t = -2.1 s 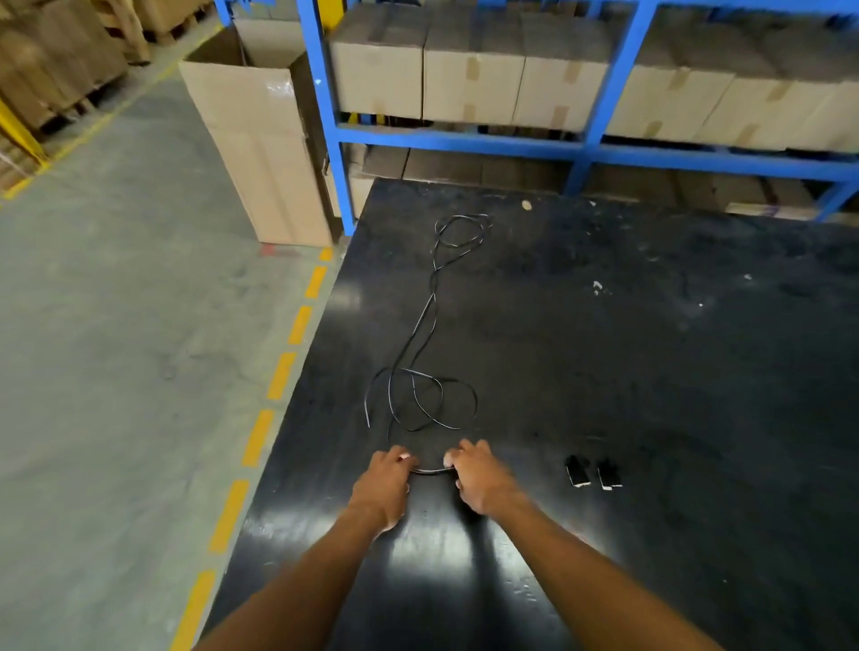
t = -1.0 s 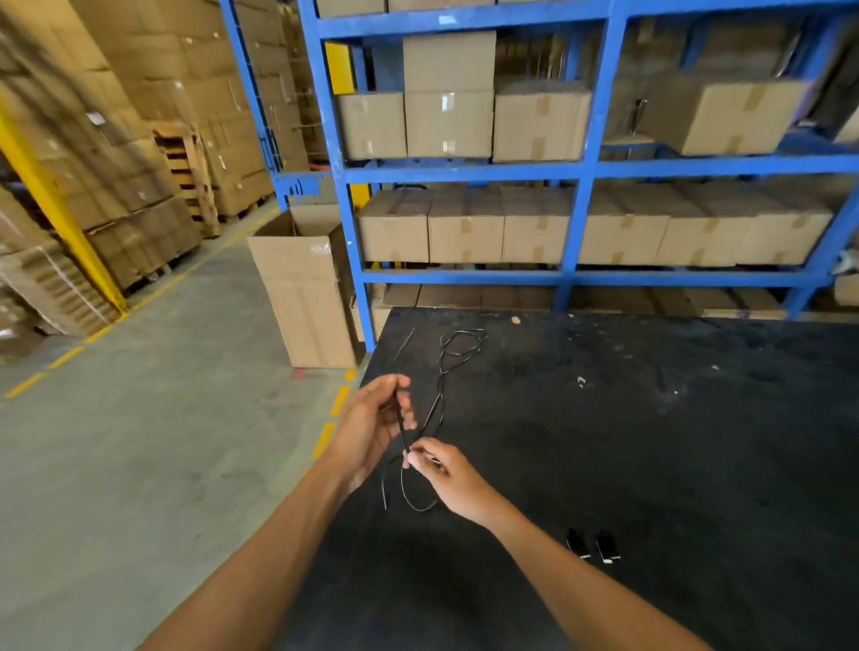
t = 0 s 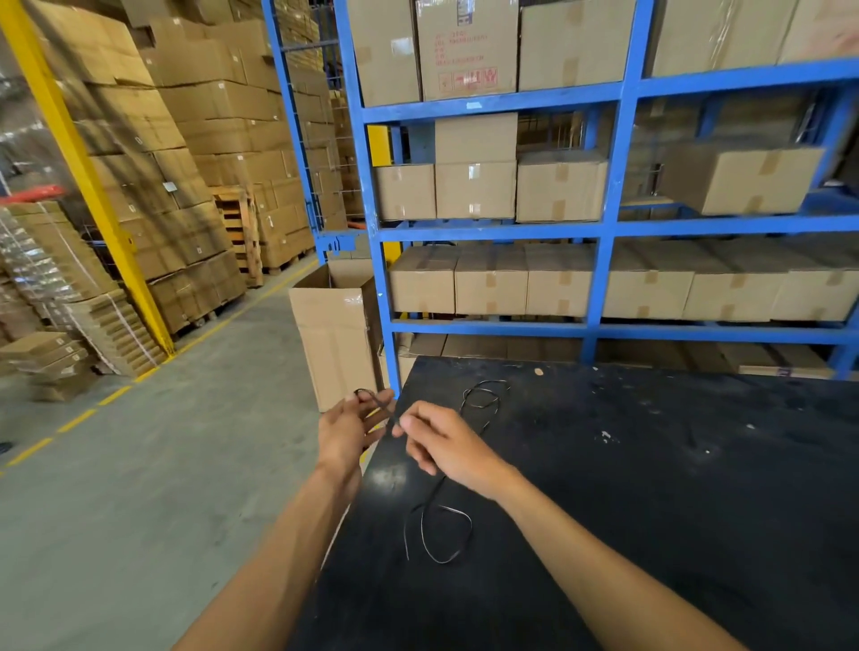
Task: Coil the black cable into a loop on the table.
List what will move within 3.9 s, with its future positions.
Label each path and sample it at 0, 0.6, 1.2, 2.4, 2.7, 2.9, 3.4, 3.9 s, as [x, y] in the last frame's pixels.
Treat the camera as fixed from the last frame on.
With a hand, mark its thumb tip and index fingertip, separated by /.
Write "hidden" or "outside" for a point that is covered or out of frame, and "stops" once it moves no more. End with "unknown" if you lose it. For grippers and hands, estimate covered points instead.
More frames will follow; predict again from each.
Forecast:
black cable: [436, 490] [437, 464] [402, 449] [422, 458] [422, 458] [374, 430] [438, 457] [356, 403]
left hand: [351, 394]/[378, 400] [396, 378]/[381, 418] [327, 338]/[351, 335] [381, 382]/[369, 408] [347, 366]/[373, 388] [328, 336]/[348, 335] [361, 378]/[367, 407] [315, 309]/[320, 309]
right hand: [407, 416]/[401, 437] [435, 397]/[445, 423] [374, 451]/[372, 477] [409, 381]/[416, 404] [372, 371]/[368, 394] [361, 419]/[356, 442] [407, 333]/[406, 359] [370, 441]/[377, 469]

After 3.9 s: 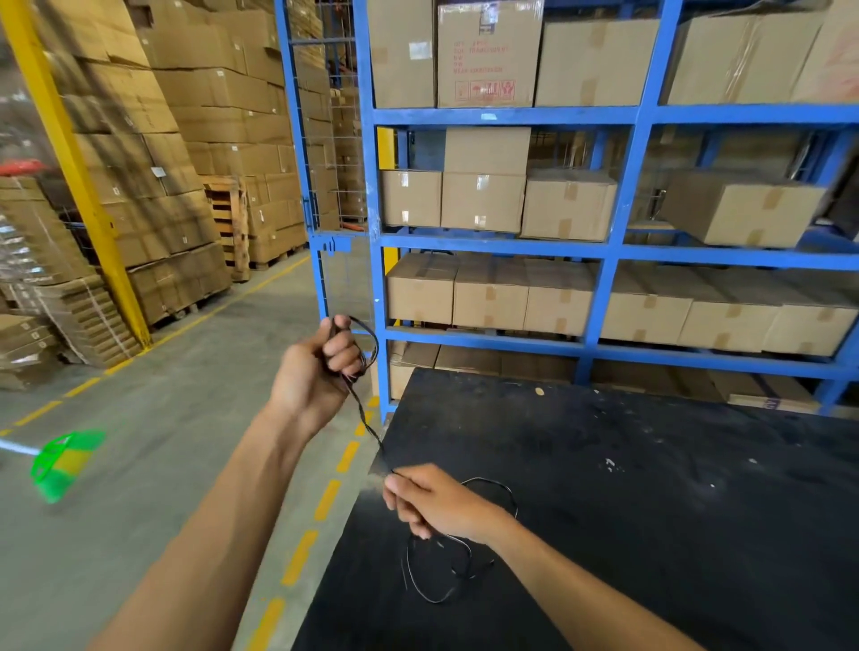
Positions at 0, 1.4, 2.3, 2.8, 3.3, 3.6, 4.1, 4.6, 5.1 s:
black cable: [373, 430] [412, 423] [371, 386] [333, 352] [340, 362] [314, 352] [324, 401] [333, 408] [321, 383]
left hand: [339, 324]/[347, 326] [353, 349]/[374, 388] [368, 363]/[366, 399] [310, 294]/[309, 318] [332, 325]/[366, 355] [294, 301]/[296, 311] [334, 368]/[350, 407] [326, 358]/[314, 387] [313, 342]/[348, 362]
right hand: [389, 474]/[396, 507] [392, 329]/[385, 358] [372, 339]/[371, 364] [378, 451]/[392, 485] [349, 375]/[346, 412] [346, 494]/[355, 539] [337, 385]/[337, 429] [390, 438]/[405, 475] [334, 438]/[331, 468]

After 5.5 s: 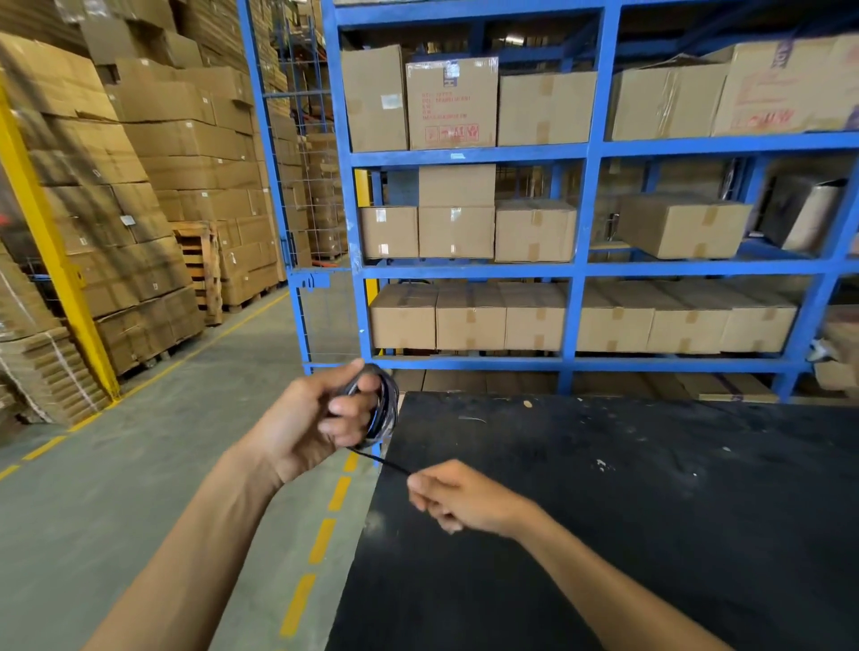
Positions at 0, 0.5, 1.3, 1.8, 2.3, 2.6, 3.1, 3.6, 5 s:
black cable: [374, 408] [384, 396] [372, 408] [409, 421] [415, 417] [420, 408] [430, 398] [440, 398] [462, 398]
left hand: [366, 363]/[364, 386] [387, 386]/[394, 423] [362, 366]/[355, 392] [409, 379]/[394, 412] [408, 370]/[398, 405] [412, 358]/[404, 395] [412, 366]/[410, 391] [419, 332]/[431, 387] [422, 323]/[459, 364]
right hand: [407, 475]/[422, 510] [416, 366]/[415, 400] [436, 426]/[446, 456] [413, 372]/[427, 381] [417, 375]/[424, 366] [437, 379]/[431, 357] [436, 379]/[441, 348] [449, 374]/[454, 352] [487, 379]/[488, 351]

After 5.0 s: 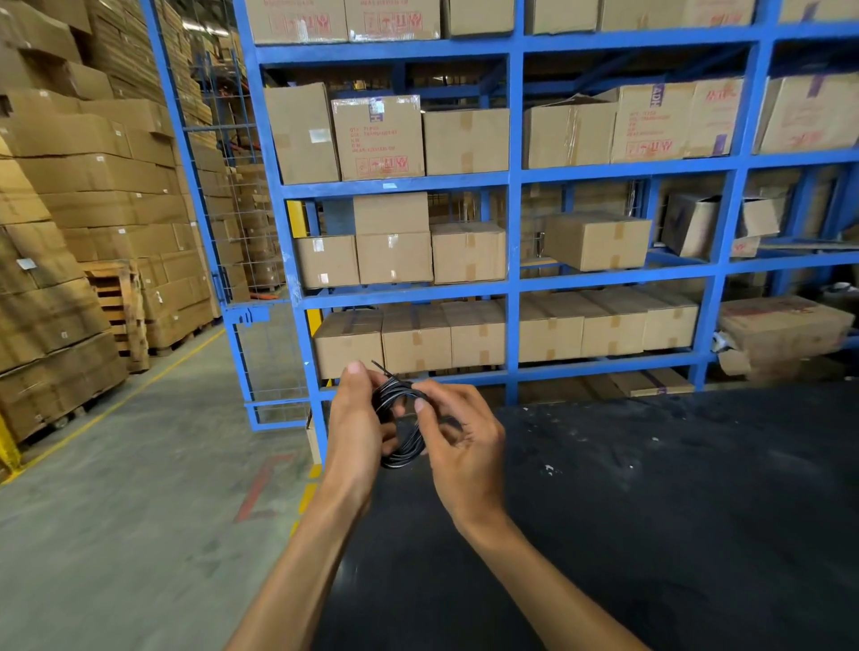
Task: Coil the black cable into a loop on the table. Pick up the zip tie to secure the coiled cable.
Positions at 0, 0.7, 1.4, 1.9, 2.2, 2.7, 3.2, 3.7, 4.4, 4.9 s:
black cable: [399, 424] [449, 429] [523, 454] [581, 492] [586, 529] [562, 542] [553, 534] [545, 506] [550, 503] [557, 506]
black tie with white tag: hidden hidden [622, 629] [622, 629] [622, 629] [589, 584] [557, 540] [564, 485] [558, 464] [558, 464]
left hand: [353, 355]/[392, 391] [428, 372]/[441, 396] [511, 417]/[518, 426] [571, 461]/[570, 463] [573, 500]/[574, 497] [551, 516]/[552, 514] [542, 508]/[544, 505] [530, 477]/[533, 477] [535, 471]/[538, 476] [544, 470]/[546, 477]
right hand: [422, 403]/[420, 375] [459, 414]/[452, 363] [539, 432]/[532, 405] [597, 474]/[586, 447] [619, 512]/[608, 497] [606, 621]/[578, 609] [560, 539]/[564, 531] [557, 488]/[561, 471] [551, 468]/[545, 459] [556, 470]/[549, 460]

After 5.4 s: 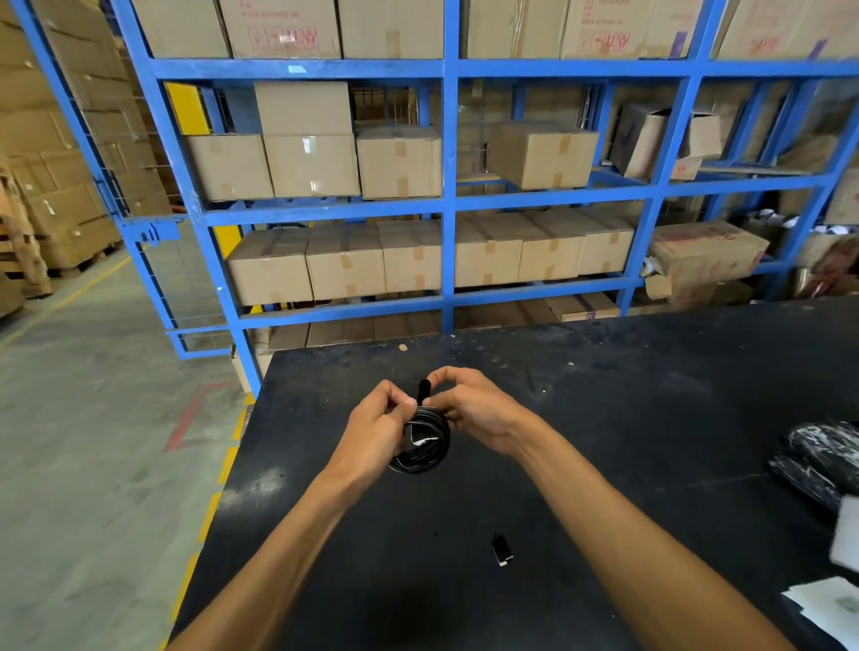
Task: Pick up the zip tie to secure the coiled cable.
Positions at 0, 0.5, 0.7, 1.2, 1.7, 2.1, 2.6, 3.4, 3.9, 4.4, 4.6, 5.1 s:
black cable: [420, 440] [420, 433] [416, 435] [410, 433] [418, 434] [418, 436] [417, 436] [422, 426] [421, 418] [447, 453] [437, 447] [423, 479]
black tie with white tag: [424, 403] [425, 396] [419, 395] [410, 407] [418, 412] [415, 411] [419, 407] [426, 394] [415, 388] [421, 452] [417, 461] [409, 500]
left hand: [409, 401]/[410, 412] [409, 396]/[408, 407] [405, 396]/[402, 409] [400, 392]/[399, 399] [412, 389]/[413, 398] [411, 392]/[404, 413] [405, 394]/[403, 413] [407, 390]/[407, 399] [396, 389]/[403, 397] [437, 440]/[432, 419] [423, 443]/[422, 424] [417, 476]/[418, 473]
right hand: [425, 406]/[420, 392] [420, 390]/[421, 385] [420, 382]/[423, 380] [424, 396]/[426, 388] [429, 418]/[425, 408] [421, 407]/[425, 405] [421, 395]/[422, 391] [422, 387]/[447, 373] [422, 426]/[438, 395] [440, 440]/[448, 402] [437, 441]/[451, 397] [478, 472]/[475, 465]

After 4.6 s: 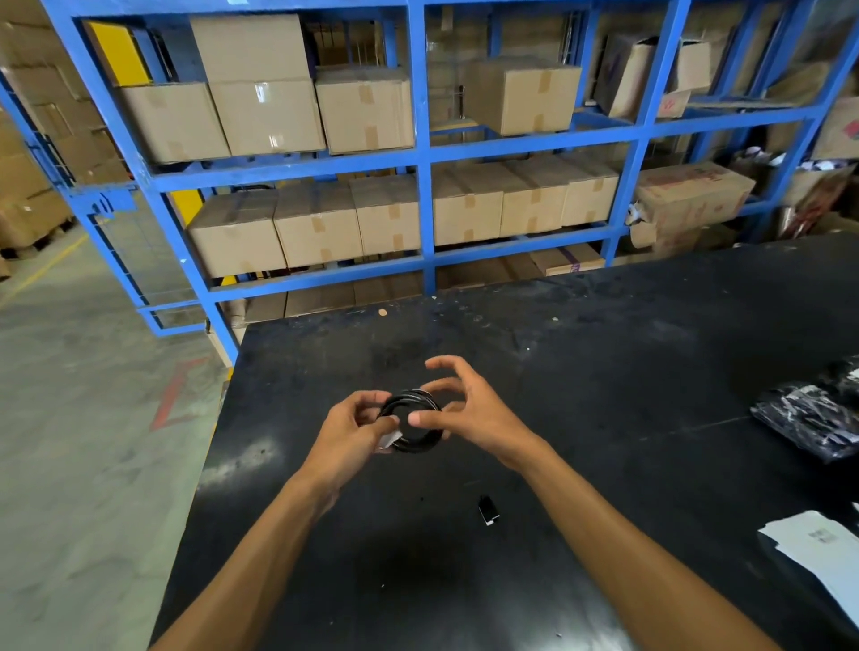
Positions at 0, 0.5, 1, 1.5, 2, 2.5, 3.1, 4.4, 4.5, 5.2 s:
black cable: [411, 421] [401, 453] [424, 456] [430, 453] [426, 446] [425, 440] [436, 435] [439, 401] [439, 401] [431, 395]
black tie with white tag: [388, 439] [386, 476] [417, 480] [418, 476] [416, 471] [413, 469] [417, 459] [427, 430] [427, 432] [417, 422]
black tie with white tag: [489, 510] [489, 510] [485, 509] [441, 433] [439, 417] [432, 411] [440, 414] [459, 396] [464, 396] [452, 380]
left hand: [395, 418]/[394, 398] [394, 449]/[396, 447] [417, 460]/[415, 457] [420, 437]/[428, 446] [415, 427]/[415, 441] [414, 424]/[430, 433] [422, 412]/[448, 422] [434, 382]/[444, 388] [433, 383]/[443, 386] [420, 373]/[439, 376]
right hand: [409, 416]/[423, 367] [459, 440]/[456, 433] [491, 496]/[475, 493] [438, 432]/[438, 425] [432, 413]/[433, 402] [424, 400]/[425, 393] [446, 391]/[446, 381] [456, 362]/[462, 351] [455, 361]/[462, 350] [468, 365]/[458, 360]

